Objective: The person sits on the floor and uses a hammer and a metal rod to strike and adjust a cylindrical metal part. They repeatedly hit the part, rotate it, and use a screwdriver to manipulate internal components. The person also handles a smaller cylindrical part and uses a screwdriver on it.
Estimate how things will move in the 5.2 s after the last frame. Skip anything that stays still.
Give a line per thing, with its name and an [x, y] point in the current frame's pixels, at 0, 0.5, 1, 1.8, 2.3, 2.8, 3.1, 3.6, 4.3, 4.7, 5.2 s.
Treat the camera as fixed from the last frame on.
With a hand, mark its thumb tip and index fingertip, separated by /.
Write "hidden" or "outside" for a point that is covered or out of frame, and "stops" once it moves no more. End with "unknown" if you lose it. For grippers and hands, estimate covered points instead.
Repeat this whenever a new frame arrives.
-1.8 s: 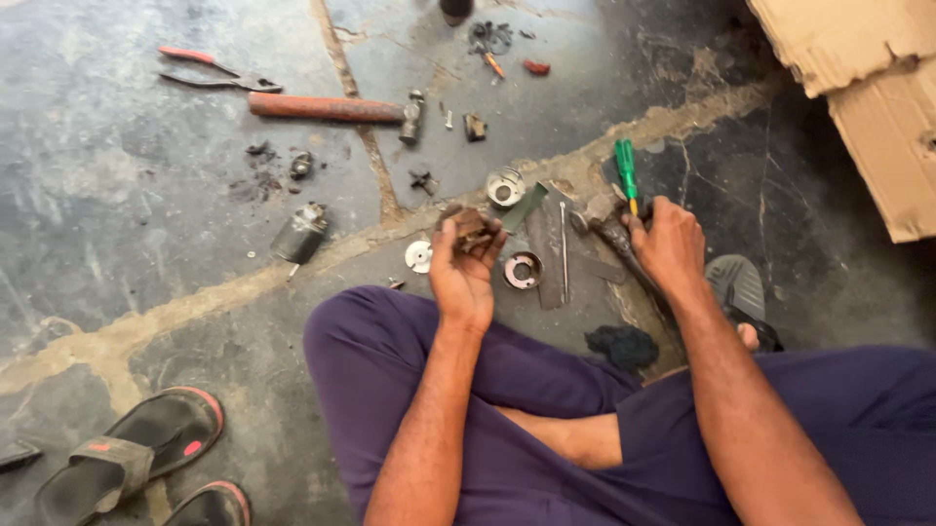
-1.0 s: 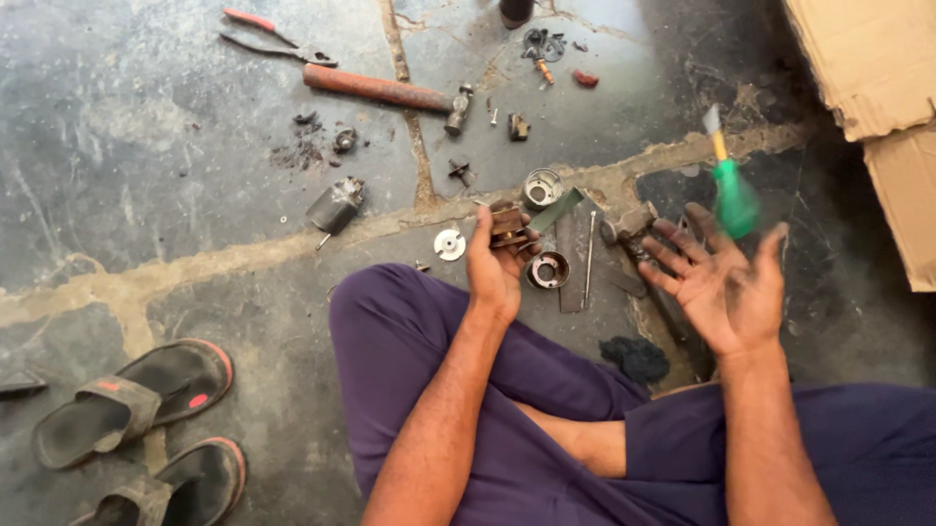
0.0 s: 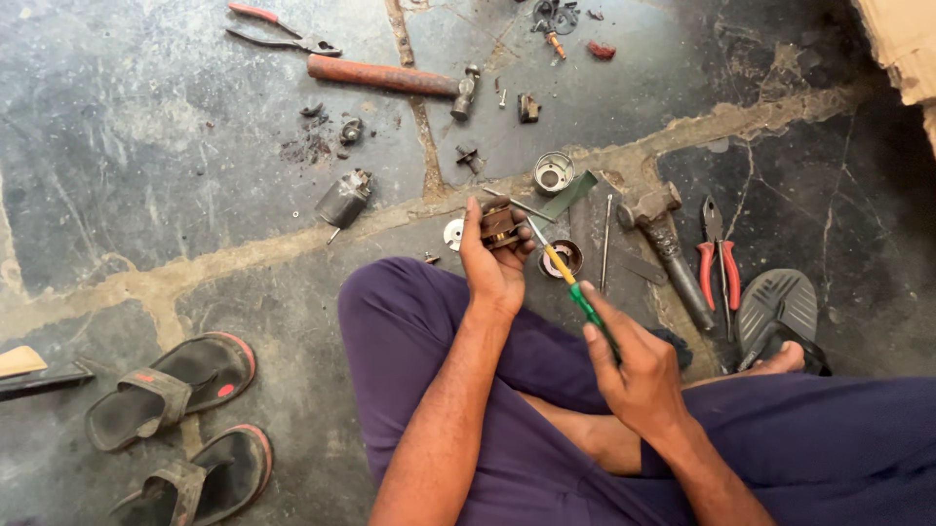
rusty brass cylindrical part: [499, 226] [506, 229] [506, 230] [512, 234] [506, 231] [509, 233] [510, 234] [513, 234] [529, 241] [539, 243] [561, 255]
green and yellow screwdriver: [572, 285] [558, 286] [546, 277] [709, 409] hidden hidden hidden hidden [585, 294] [575, 279] [734, 226]
left hand: [470, 203]/[505, 201] [479, 201]/[511, 201] [478, 200]/[511, 208] [477, 209]/[521, 208] [470, 206]/[515, 206] [472, 207]/[518, 207] [474, 208]/[519, 207] [478, 208]/[524, 207] [509, 215]/[542, 211] [517, 215]/[543, 218] [531, 221]/[567, 225]
right hand: [588, 330]/[587, 283] [581, 343]/[575, 293] [563, 334]/[561, 288] [716, 445]/[694, 375] outside outside outside outside [596, 329]/[593, 287] [588, 328]/[585, 283] [688, 259]/[722, 222]

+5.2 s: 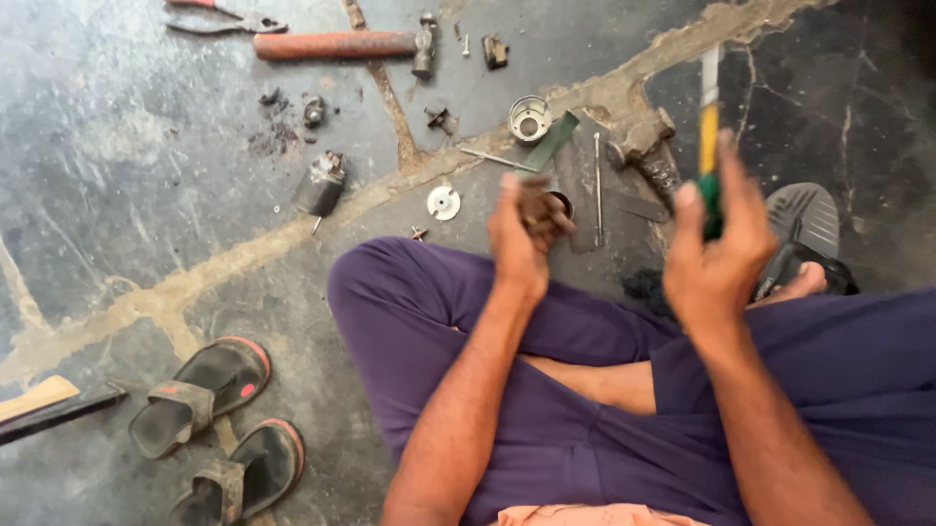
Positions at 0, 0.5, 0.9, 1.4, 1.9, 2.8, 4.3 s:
rusty brass cylindrical part: [540, 210] [511, 196] [511, 191] [521, 194] [563, 227] [517, 200] [543, 188]
green and yellow screwdriver: [709, 150] [556, 242] [551, 241] [548, 230] [707, 136] [553, 241] [604, 229]
left hand: [501, 180]/[543, 178] [484, 177]/[514, 167] [483, 179]/[507, 163] [495, 183]/[509, 173] [533, 203]/[549, 185] [486, 181]/[508, 175] [510, 184]/[546, 170]
right hand: [664, 195]/[696, 148] [579, 283]/[573, 246] [570, 286]/[563, 251] [565, 275]/[559, 239] [679, 184]/[694, 141] [569, 279]/[566, 238] [600, 239]/[622, 196]

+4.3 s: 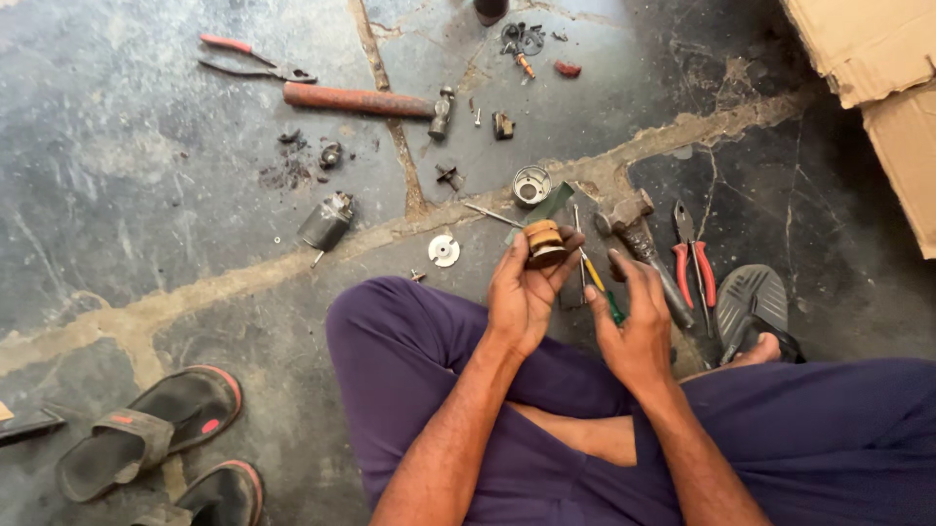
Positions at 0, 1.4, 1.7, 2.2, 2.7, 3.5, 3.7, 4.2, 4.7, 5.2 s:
rusty brass cylindrical part: [544, 243] [579, 262] [570, 255] [547, 244] [556, 248] [562, 234] [555, 241] [544, 238] [543, 241] [528, 222]
green and yellow screwdriver: [600, 285] [608, 303] [608, 292] stops
heavy hammer with dark metal handle: [643, 248] [643, 248] [643, 248] [643, 248] [641, 247] [717, 321] [599, 285] [593, 281] [595, 285] [653, 259]
left hand: [515, 236]/[548, 226] [583, 284]/[578, 224] [590, 273]/[563, 220] [517, 239]/[544, 222] [580, 268]/[558, 222] [580, 254]/[557, 211] [567, 259]/[556, 215] [559, 260]/[547, 214] [560, 256]/[542, 213] [533, 235]/[525, 206]
right hand: [592, 294]/[615, 257] [602, 308]/[610, 304] [629, 290]/[638, 274] [639, 268]/[668, 228] [639, 261]/[659, 229] [690, 338]/[723, 294] [613, 311]/[638, 275] [602, 312]/[622, 276] [598, 310]/[623, 275] [647, 273]/[672, 234]

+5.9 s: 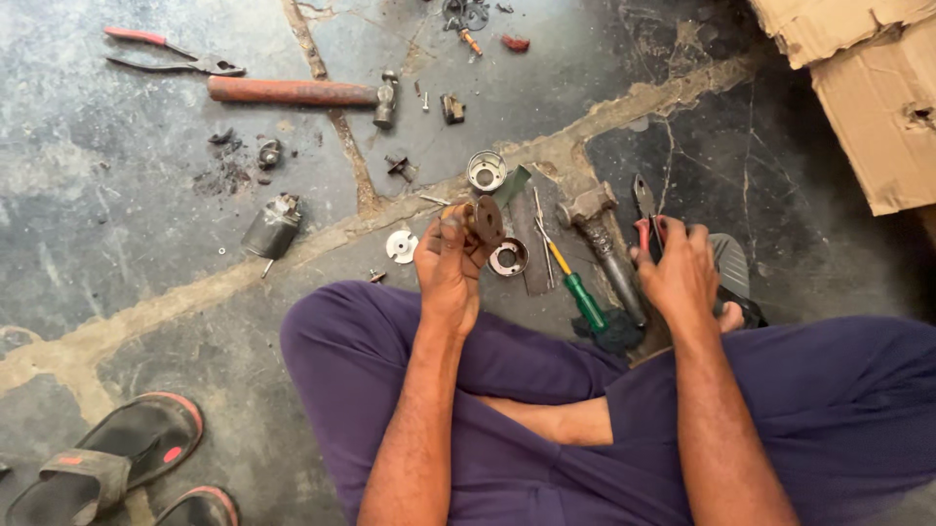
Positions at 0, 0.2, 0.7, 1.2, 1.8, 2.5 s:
rusty brass cylindrical part: [481, 224] [473, 228] [467, 226] [461, 224] [474, 226] [509, 260]
green and yellow screwdriver: [570, 276] [570, 276] [563, 276] [525, 288] [537, 281] [487, 308]
left hand: [449, 228]/[467, 209] [445, 221]/[463, 214] [450, 215]/[464, 214] [438, 215]/[455, 209] [484, 221]/[480, 204] [466, 225]/[506, 239]
right hand: [631, 252]/[660, 221] [633, 266]/[669, 241] [561, 290]/[584, 265] [537, 308]/[535, 267] [538, 300]/[538, 264] [505, 325]/[510, 292]

